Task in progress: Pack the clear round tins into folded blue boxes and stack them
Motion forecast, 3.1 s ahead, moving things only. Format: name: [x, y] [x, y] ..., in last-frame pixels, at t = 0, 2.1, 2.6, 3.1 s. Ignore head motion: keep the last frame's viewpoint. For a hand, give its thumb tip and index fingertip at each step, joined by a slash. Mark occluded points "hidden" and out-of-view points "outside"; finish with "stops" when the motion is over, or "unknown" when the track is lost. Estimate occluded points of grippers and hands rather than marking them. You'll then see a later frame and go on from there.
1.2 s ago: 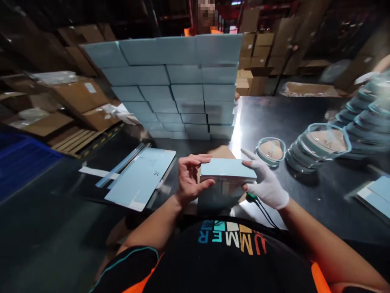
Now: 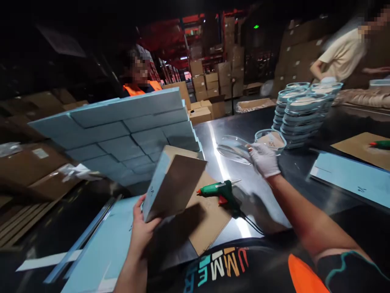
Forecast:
green hot glue gun: [219, 191] hidden [229, 174] [230, 201]
light blue folding box: [174, 182] [192, 201] [191, 201] [196, 202]
left hand: [164, 209]/[145, 194] [187, 207]/[182, 197] [186, 206]/[181, 196] [181, 208]/[182, 195]

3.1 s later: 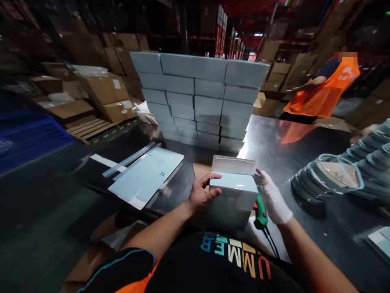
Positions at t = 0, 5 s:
green hot glue gun: [261, 212] [253, 201]
light blue folding box: [233, 192] [258, 147]
light blue folding box: [148, 175] [240, 177]
left hand: [220, 190]/[219, 178] [231, 190]/[224, 175]
right hand: [263, 181]/[257, 180] [243, 210]/[251, 216]

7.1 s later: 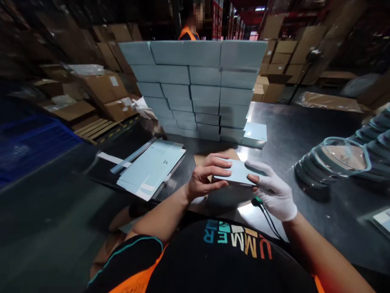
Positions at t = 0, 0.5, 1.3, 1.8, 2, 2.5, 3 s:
light blue folding box: [233, 179] [230, 188] [229, 185] [221, 191] [238, 195] [322, 172] hidden
clear round tin: [345, 156] [345, 156] [345, 156] [345, 156] [345, 156] [387, 175] outside
left hand: [225, 186]/[230, 176] [221, 204]/[233, 178] [222, 199]/[236, 172] [214, 206]/[233, 180] [218, 188]/[238, 165] [293, 177]/[290, 181] unknown

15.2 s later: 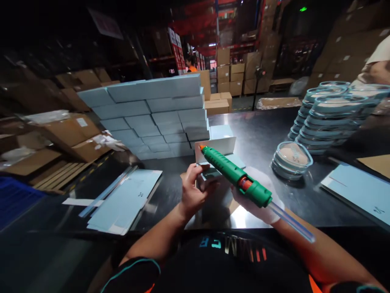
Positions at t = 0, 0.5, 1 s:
green hot glue gun: [235, 174] [242, 186] [251, 201]
light blue folding box: [214, 173] [215, 185] [225, 185]
left hand: [217, 183]/[208, 169] [206, 177]/[200, 166] [217, 184]/[214, 172]

